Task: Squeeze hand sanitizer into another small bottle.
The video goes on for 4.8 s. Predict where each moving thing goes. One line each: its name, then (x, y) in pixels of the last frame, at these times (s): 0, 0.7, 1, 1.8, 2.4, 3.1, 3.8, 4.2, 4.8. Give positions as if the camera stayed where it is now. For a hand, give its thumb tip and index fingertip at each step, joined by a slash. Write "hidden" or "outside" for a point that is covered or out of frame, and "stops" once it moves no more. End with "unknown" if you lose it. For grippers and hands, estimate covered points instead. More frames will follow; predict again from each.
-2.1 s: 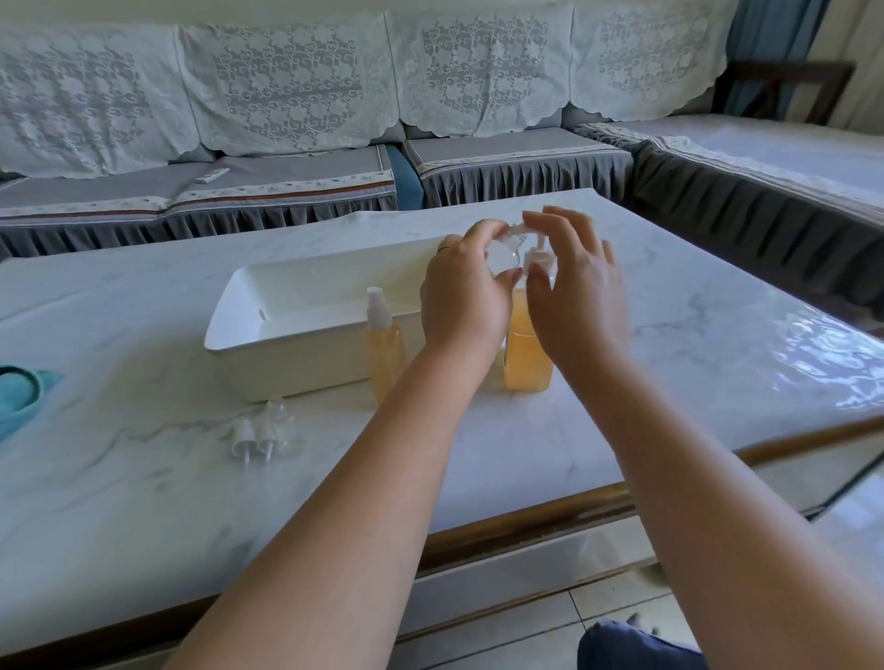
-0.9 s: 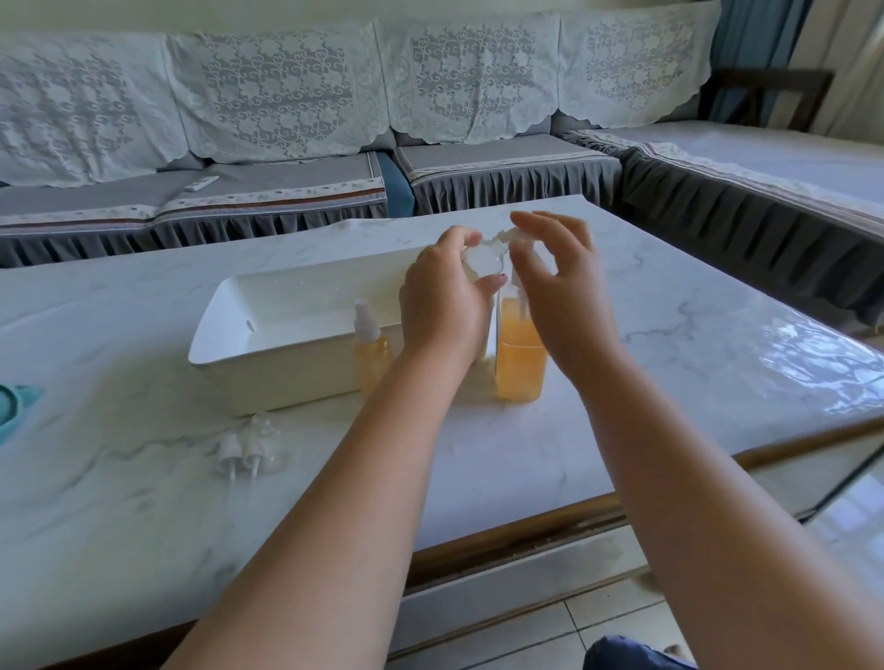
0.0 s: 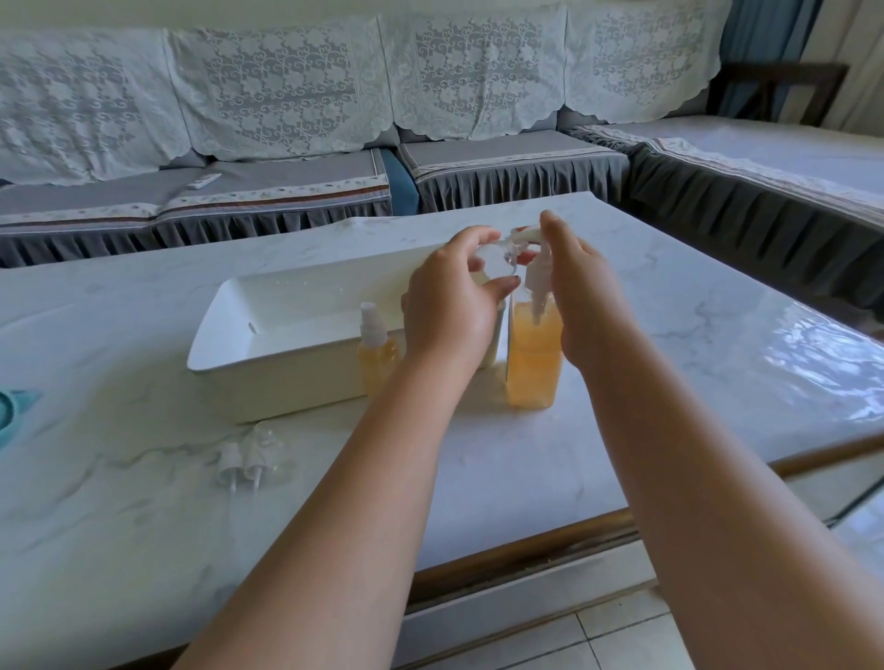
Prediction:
small clear plastic bottle: (495, 260) (498, 266) (496, 263) (498, 262) (499, 263) (501, 271) (501, 264) (503, 270) (502, 278)
left hand: (514, 272)/(495, 229) (517, 281)/(488, 240) (516, 275)/(489, 234) (520, 273)/(493, 236) (521, 275)/(495, 236) (521, 284)/(496, 245) (522, 275)/(496, 238) (524, 280)/(498, 245) (523, 289)/(498, 250)
right hand: (545, 214)/(517, 235) (533, 228)/(529, 234) (532, 220)/(522, 241) (543, 207)/(517, 243) (543, 210)/(529, 239) (544, 229)/(536, 237) (539, 217)/(526, 241) (539, 229)/(531, 242) (544, 234)/(543, 234)

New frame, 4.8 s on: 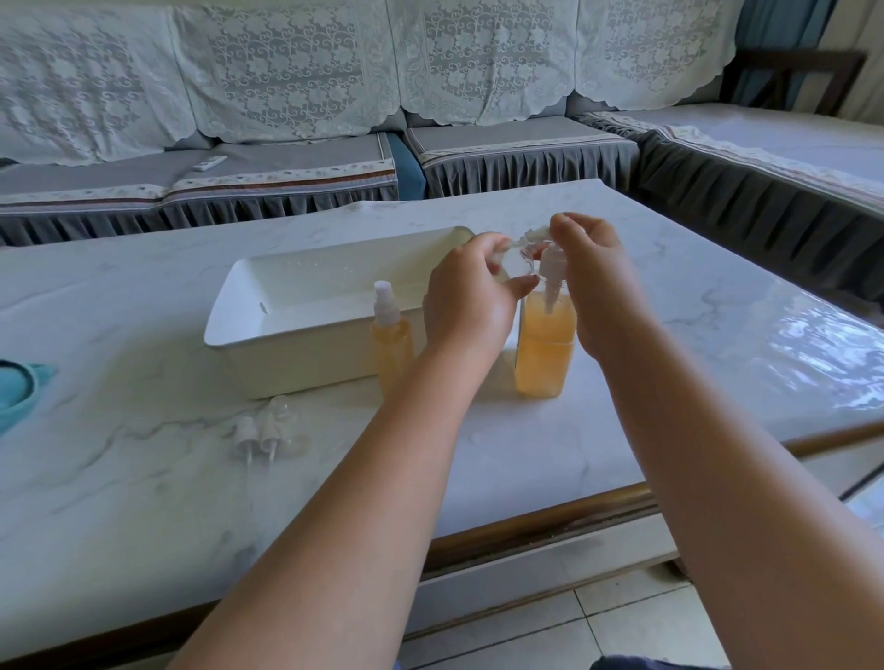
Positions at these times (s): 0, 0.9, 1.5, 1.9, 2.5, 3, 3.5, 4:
left hand: (534, 270)/(510, 232) (534, 267)/(509, 228) (536, 258)/(509, 221) (535, 272)/(511, 235) (534, 261)/(507, 222) (533, 257)/(507, 215) (528, 275)/(507, 232) (533, 258)/(504, 215)
right hand: (557, 216)/(555, 217) (552, 218)/(550, 225) (564, 184)/(537, 223) (554, 226)/(557, 226) (551, 209)/(547, 224) (559, 190)/(552, 221) (551, 227)/(555, 224) (556, 191)/(545, 221)

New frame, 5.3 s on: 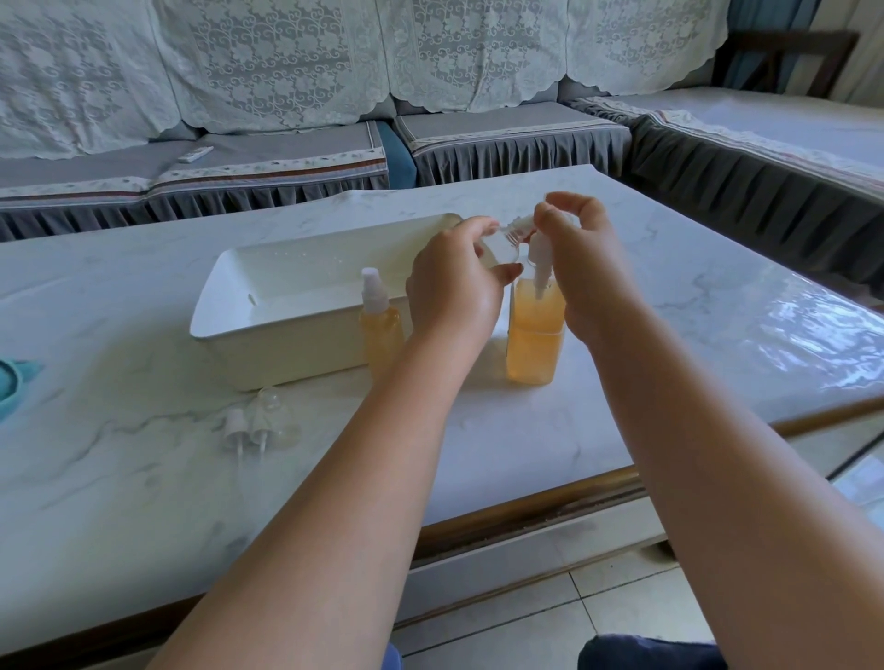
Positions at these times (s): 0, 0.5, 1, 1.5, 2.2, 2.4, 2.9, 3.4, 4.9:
left hand: (515, 258)/(494, 213) (518, 244)/(492, 197) stops
right hand: (540, 204)/(544, 199) (546, 177)/(531, 209) (548, 179)/(536, 206) (548, 171)/(533, 206) (555, 165)/(528, 207) (549, 170)/(532, 207) (548, 194)/(535, 206) (531, 193)/(541, 200) (544, 167)/(516, 207)

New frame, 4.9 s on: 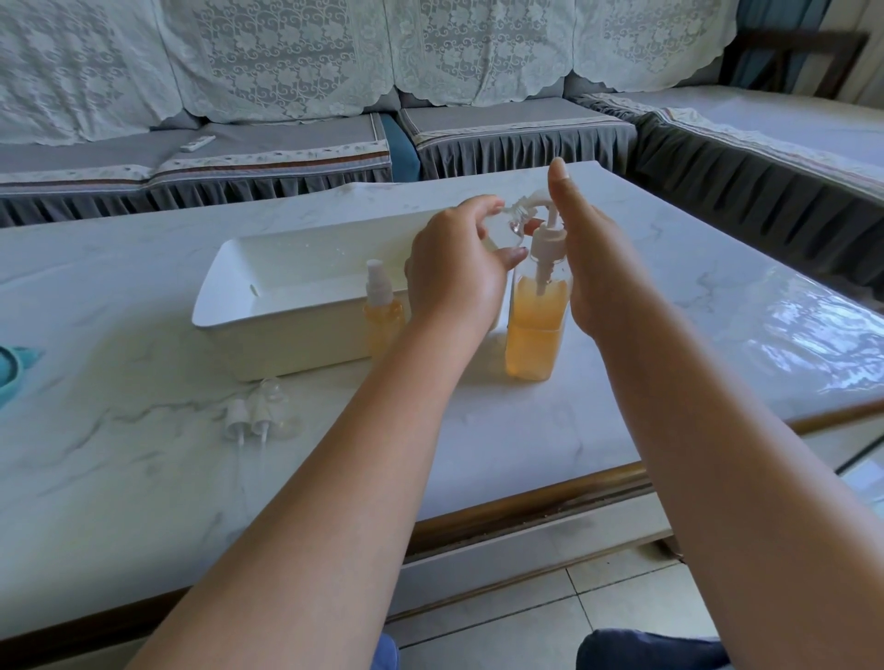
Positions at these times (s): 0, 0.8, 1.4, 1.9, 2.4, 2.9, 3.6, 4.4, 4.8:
right hand: (553, 161)/(523, 201) (549, 158)/(523, 209) (541, 197)/(533, 209) (542, 182)/(526, 211) (545, 171)/(526, 211) (538, 189)/(528, 211) (554, 177)/(530, 209) (547, 165)/(526, 206) (541, 193)/(543, 204)

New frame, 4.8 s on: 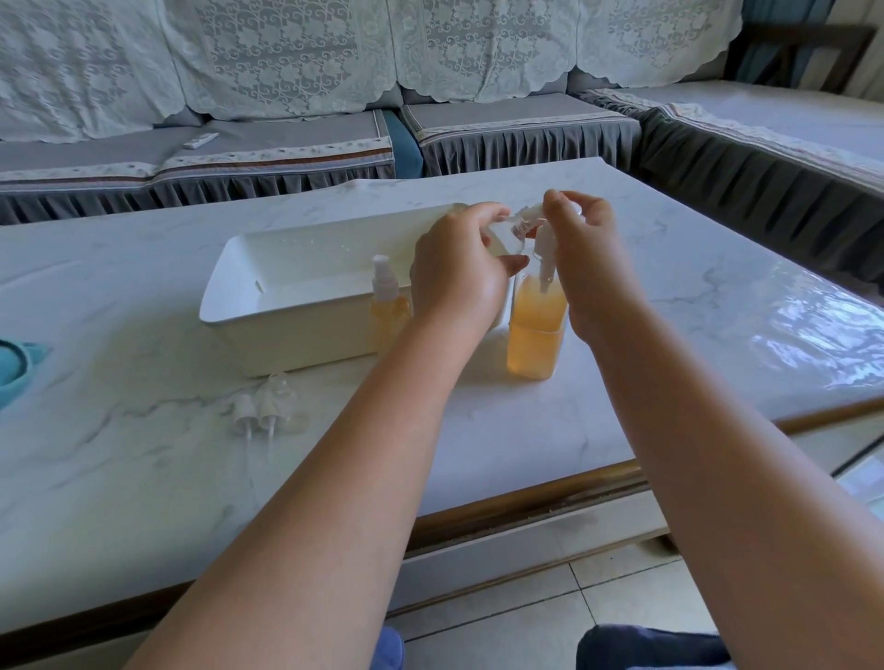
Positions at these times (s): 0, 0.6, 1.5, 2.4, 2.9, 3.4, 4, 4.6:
right hand: (547, 189)/(549, 200) (552, 174)/(535, 202) (557, 182)/(540, 202) (552, 191)/(535, 202) (556, 164)/(516, 206) (546, 184)/(523, 211) (556, 159)/(532, 197) (551, 171)/(534, 200)

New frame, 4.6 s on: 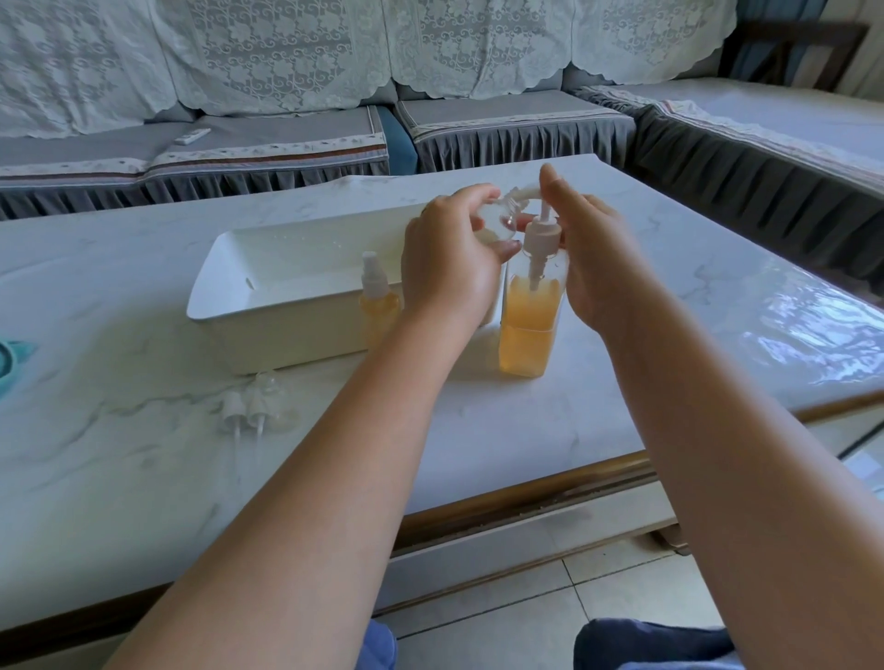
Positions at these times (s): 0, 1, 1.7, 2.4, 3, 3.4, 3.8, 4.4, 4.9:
right hand: (541, 167)/(524, 197) (547, 154)/(541, 188) (541, 182)/(538, 196) (544, 188)/(544, 190) (551, 153)/(529, 191) (542, 191)/(541, 193) (546, 159)/(527, 194) (546, 168)/(535, 195) (544, 186)/(556, 181)

